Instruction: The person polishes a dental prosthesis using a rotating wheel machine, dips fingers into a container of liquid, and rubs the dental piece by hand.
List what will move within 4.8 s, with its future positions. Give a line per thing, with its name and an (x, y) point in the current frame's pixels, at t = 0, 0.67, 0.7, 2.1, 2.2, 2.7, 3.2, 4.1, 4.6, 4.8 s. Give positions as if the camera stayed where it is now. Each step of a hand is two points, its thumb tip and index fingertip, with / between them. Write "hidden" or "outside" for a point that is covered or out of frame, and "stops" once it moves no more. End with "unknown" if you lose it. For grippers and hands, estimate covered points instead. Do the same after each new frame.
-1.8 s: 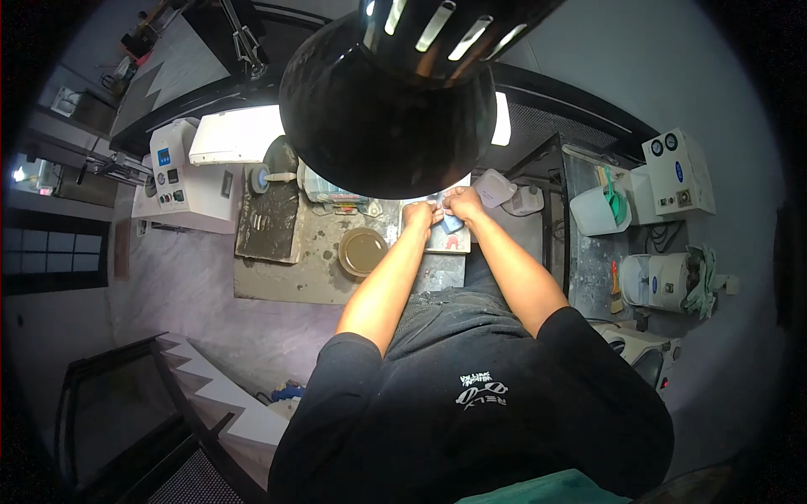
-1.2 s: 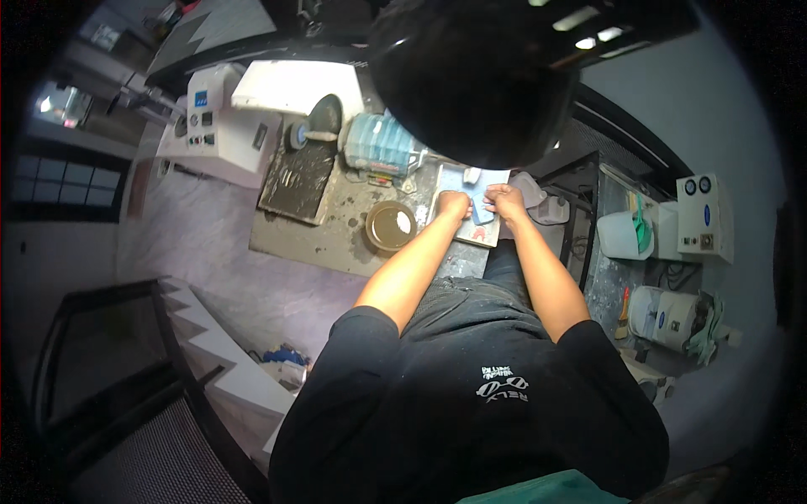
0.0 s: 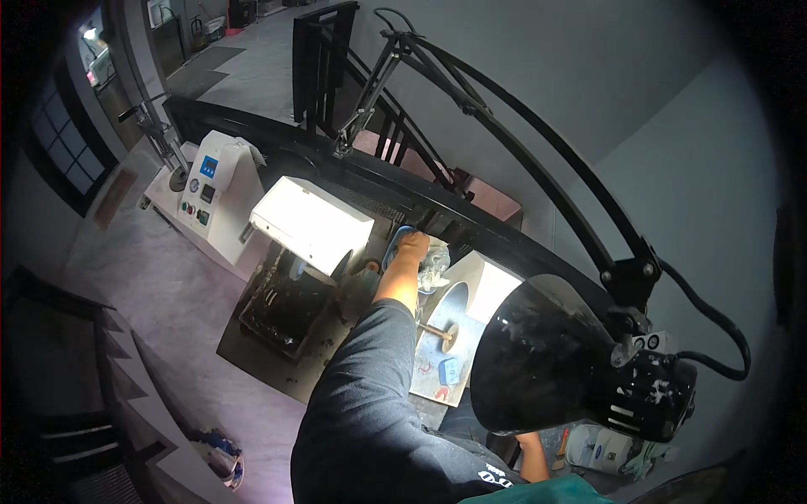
small pink dental prosthesis: hidden (411, 318) (412, 328) (427, 344) (425, 342) (425, 344) stops
left hand: (422, 241)/(423, 241) (411, 317)/(408, 313) (410, 327)/(408, 322) (429, 334)/(428, 335) (427, 333)/(427, 333) (428, 333)/(427, 334) (428, 334)/(428, 335) (429, 340)/(431, 341) stops
right hand: (511, 411)/(516, 404) (452, 379)/(448, 372) (447, 377)/(443, 369) (439, 343)/(434, 342) (438, 343)/(434, 342) (437, 344)/(434, 343) (439, 344)/(435, 342) (435, 338)/(430, 338) (435, 346)/(432, 344) (436, 347)/(432, 344)

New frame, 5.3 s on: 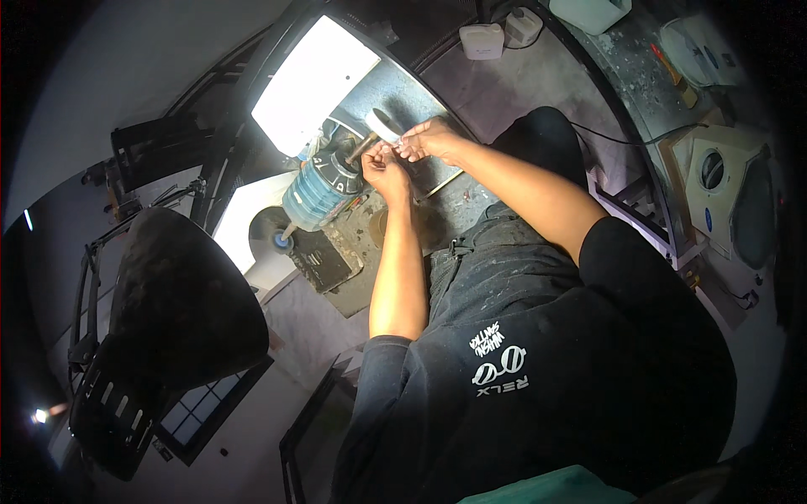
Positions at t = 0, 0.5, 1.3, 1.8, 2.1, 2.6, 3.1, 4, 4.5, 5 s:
small pink dental prosthesis: (395, 145) (393, 146) (394, 146) (394, 145) (393, 145) (392, 146) (392, 145) (396, 145) (397, 145) (377, 166)
left hand: (385, 143)/(383, 142) (384, 141)/(384, 140) (384, 140)/(386, 139) (384, 140)/(386, 139) (383, 140)/(385, 139) (383, 141)/(384, 139) (385, 143)/(382, 141) (387, 140)/(387, 139) (387, 140)/(387, 139) (366, 166)/(363, 160)
right hand: (401, 137)/(401, 139) (401, 136)/(400, 139) (402, 135)/(400, 137) (402, 134)/(400, 137) (400, 135)/(399, 138) (400, 135)/(399, 138) (402, 136)/(400, 138) (404, 132)/(401, 135) (404, 132)/(402, 135) (392, 155)/(386, 160)

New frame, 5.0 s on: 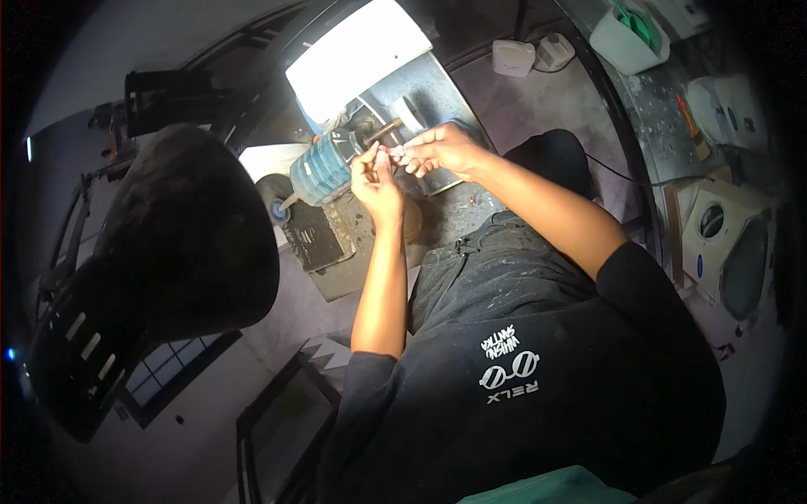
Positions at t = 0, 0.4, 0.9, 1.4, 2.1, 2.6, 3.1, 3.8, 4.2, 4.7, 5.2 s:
small pink dental prosthesis: (395, 152) (361, 187) (355, 204) (360, 211) (371, 216) (370, 219) (378, 213) (409, 169) (418, 162) (428, 151) (432, 139)
left hand: (385, 150)/(382, 144) (356, 192)/(343, 183) (352, 206)/(342, 199) (356, 216)/(345, 208) (366, 226)/(354, 213) (363, 230)/(352, 222) (370, 220)/(361, 208) (397, 176)/(391, 163) (415, 167)/(410, 159) (422, 169)/(418, 153) (425, 136)/(428, 135)
right hand: (411, 145)/(404, 149) (387, 173)/(372, 175) (382, 189)/(371, 193) (387, 195)/(378, 199) (392, 212)/(385, 211) unknown

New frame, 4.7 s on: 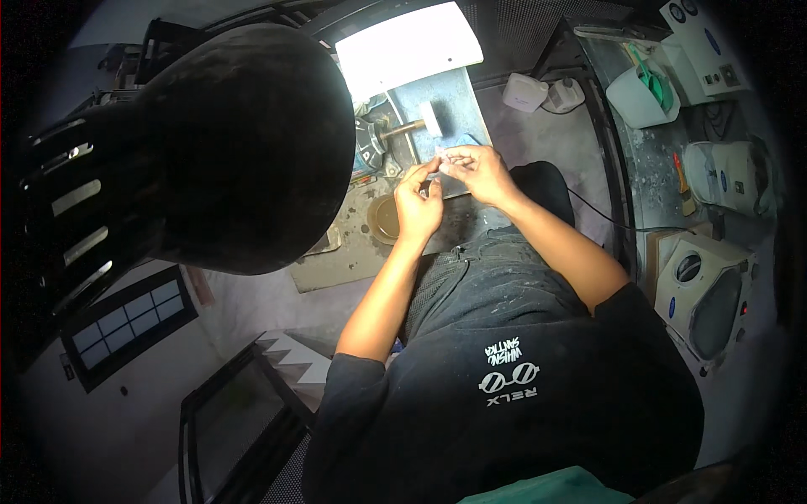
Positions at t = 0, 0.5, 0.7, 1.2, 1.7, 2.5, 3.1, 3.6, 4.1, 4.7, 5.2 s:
small pink dental prosthesis: (444, 157) (445, 149) (444, 142) stops
left hand: (434, 173)/(434, 157) (439, 144)/(441, 145) (439, 139)/(441, 137) (434, 139)/(438, 137) (434, 139)/(442, 137) (437, 140)/(440, 135) (438, 139)/(441, 134) (438, 140)/(442, 135) (436, 138)/(441, 132) stops
right hand: (445, 164)/(442, 155) (451, 144)/(451, 146) (451, 137)/(451, 137) (442, 137)/(446, 135) (443, 137)/(445, 138) (448, 140)/(449, 139) (447, 139)/(447, 136) (446, 139)/(450, 136) (444, 139)/(448, 132) (447, 140)/(448, 139) (439, 135)/(440, 138)

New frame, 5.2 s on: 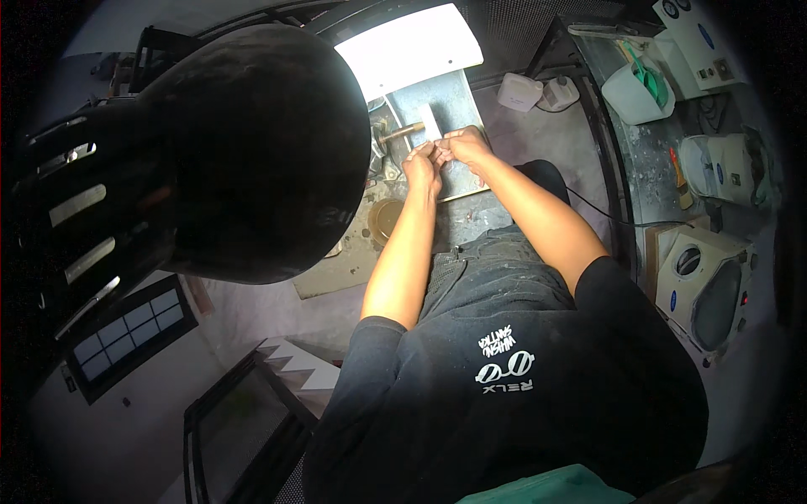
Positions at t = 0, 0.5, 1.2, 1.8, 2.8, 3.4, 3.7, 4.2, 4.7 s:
right hand: (436, 137)/(437, 140) (439, 138)/(439, 140) (440, 139)/(440, 141) (437, 138)/(439, 138) (446, 136)/(444, 135) (444, 135)/(443, 135) (440, 137)/(443, 133) (441, 137)/(443, 137) (450, 133)/(450, 130)

